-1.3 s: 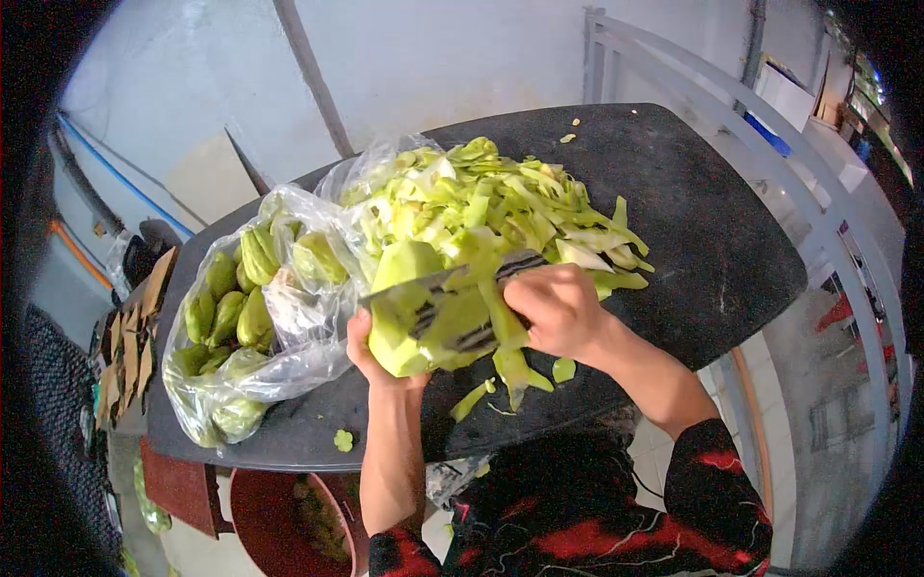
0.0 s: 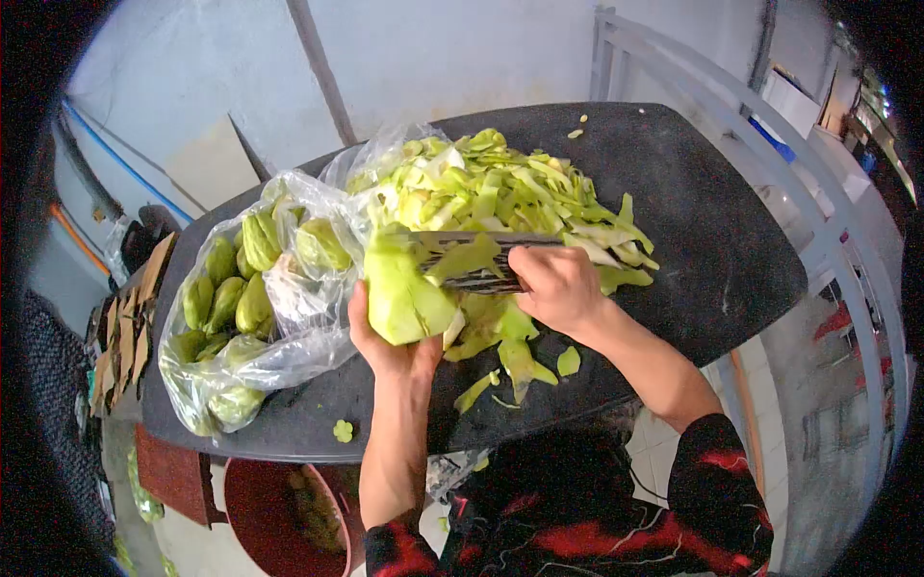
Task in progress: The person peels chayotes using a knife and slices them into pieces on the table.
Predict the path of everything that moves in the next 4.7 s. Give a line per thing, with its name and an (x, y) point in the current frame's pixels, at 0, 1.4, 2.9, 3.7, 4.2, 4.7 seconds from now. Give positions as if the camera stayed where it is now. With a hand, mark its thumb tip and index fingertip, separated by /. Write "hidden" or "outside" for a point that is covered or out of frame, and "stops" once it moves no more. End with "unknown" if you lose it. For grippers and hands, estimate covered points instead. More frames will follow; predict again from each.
peeled pale green chayote: (404, 293) (424, 294) (390, 287) (407, 297) (384, 281) (388, 276)
black patterned cleaver knife: (476, 261) (490, 230) (462, 304) (488, 223) (454, 315) (454, 308)
left hand: (352, 284)/(393, 247) (364, 298)/(418, 243) (342, 299)/(393, 248) (339, 306)/(407, 245) (331, 286)/(379, 253) (340, 287)/(383, 252)
right hand: (521, 276)/(527, 275) (526, 260)/(535, 247) (513, 308)/(517, 297) (533, 249)/(539, 236) (503, 308)/(502, 297) (500, 306)/(503, 298)

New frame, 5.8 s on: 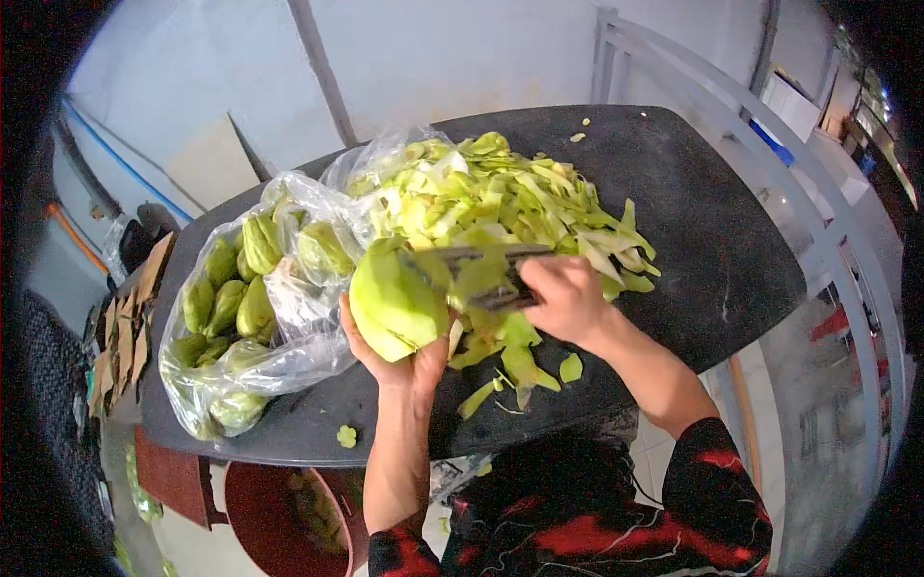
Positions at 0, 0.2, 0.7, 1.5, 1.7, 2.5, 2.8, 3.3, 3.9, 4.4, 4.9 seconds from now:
peeled pale green chayote: (396, 300) (395, 291) (398, 296) (417, 310) (412, 294) (395, 296) (411, 321) (408, 304) (369, 293) stops
black patterned cleaver knife: (476, 276) (459, 340) (459, 341) (474, 266) (463, 338) (457, 342) (469, 276) (496, 236) (511, 240) (526, 221) (528, 234)
left hand: (335, 299)/(390, 253) (341, 293)/(394, 256) (342, 304)/(398, 262) (352, 317)/(410, 264) (357, 314)/(404, 265) (334, 319)/(404, 249) (338, 329)/(402, 252) (346, 302)/(401, 256) (388, 307)/(346, 260) (488, 291)/(528, 225) (476, 281)/(514, 224)
right hand: (522, 292)/(532, 282) (508, 316)/(506, 306) (510, 324)/(498, 311) (526, 287)/(533, 280) (518, 334)/(526, 326) (507, 338)/(514, 325) (521, 298)/(533, 285) (534, 267)/(542, 255) (545, 261)/(557, 247) (550, 262)/(541, 229) (543, 264)/(540, 246)

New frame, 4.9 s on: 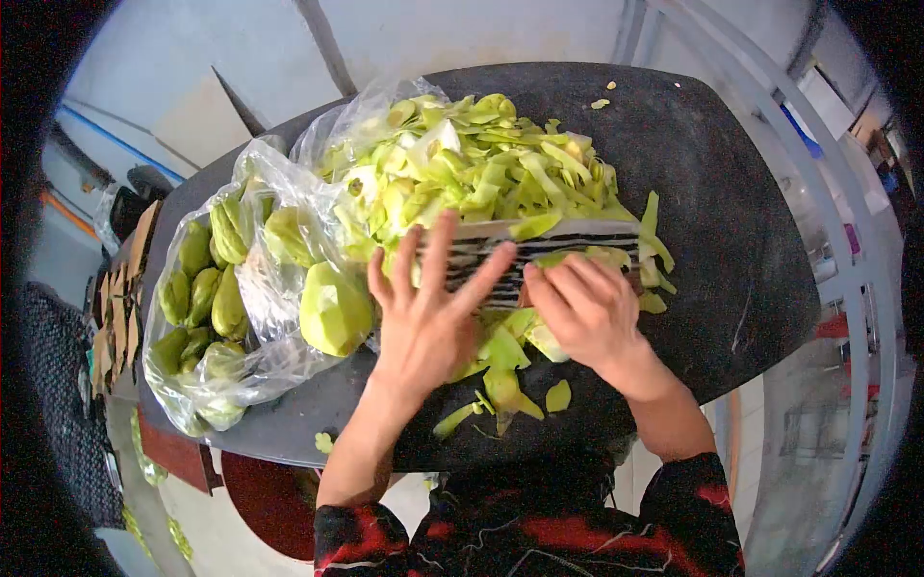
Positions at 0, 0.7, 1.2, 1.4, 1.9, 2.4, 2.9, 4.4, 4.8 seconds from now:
peeled pale green chayote: (335, 307) (341, 291) (322, 300) (287, 305) (365, 235) (401, 230) (407, 260) (433, 262) (440, 268)
black patterned cleaver knife: (525, 257) (532, 236) (573, 227) (551, 237) (447, 294) (507, 261) (449, 284) (512, 223) (526, 221)
left hand: (457, 307)/(507, 248) (357, 306)/(311, 257) (341, 317)/(299, 260) (266, 301)/(268, 263) (284, 208)/(344, 174) (329, 204)/(379, 179) (344, 217)/(375, 202) (415, 266)/(419, 210) (416, 268)/(414, 210)
right hand: (539, 296)/(538, 275) (576, 283)/(576, 248) (588, 276)/(603, 257) (580, 309)/(600, 291) (481, 347)/(499, 326) (512, 326)/(528, 302) (473, 341)/(483, 328) (516, 292)/(531, 309) (529, 295)/(538, 310)

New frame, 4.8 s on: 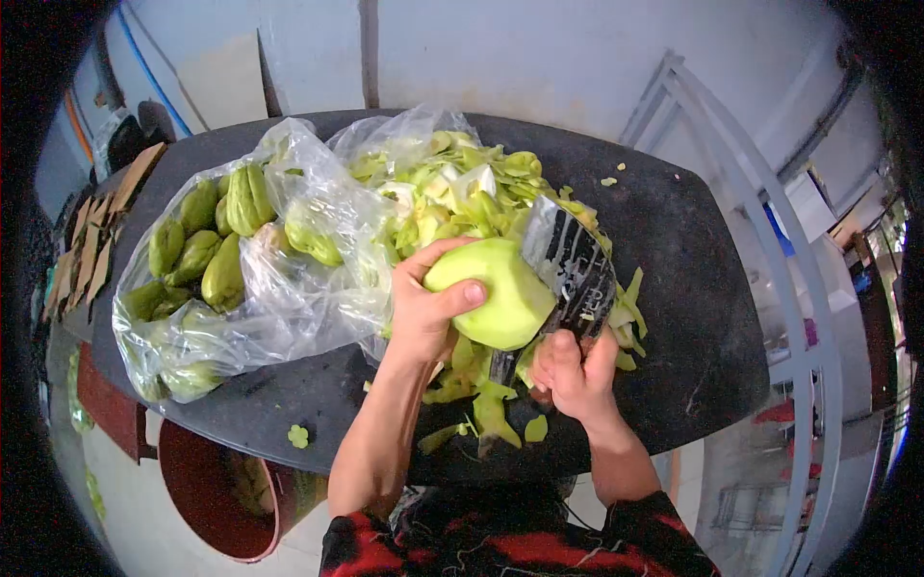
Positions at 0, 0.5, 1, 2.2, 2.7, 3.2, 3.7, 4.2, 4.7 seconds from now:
peeled pale green chayote: (492, 293) (495, 298) (501, 306) (512, 305) (510, 300) (517, 295) (507, 310) (514, 315) (515, 320)
black patterned cleaver knife: (566, 271) (560, 275) (548, 273) (548, 265) (540, 256) (535, 249) (518, 261) (518, 264) (505, 272)
left hand: (483, 288)/(476, 238) (501, 294)/(489, 250) (507, 299)/(493, 261) (516, 314)/(506, 272) (518, 305)/(508, 270) (514, 294)/(508, 272) (512, 318)/(512, 278) (522, 323)/(513, 282) (524, 323)/(512, 291)
right hand: (559, 330)/(558, 344) (548, 333)/(545, 331) (553, 330)/(549, 344) (543, 353)/(546, 331) (542, 347)/(532, 349) (550, 338)/(544, 344) (530, 350)/(527, 343) (536, 359)/(538, 337) (540, 354)/(540, 348)

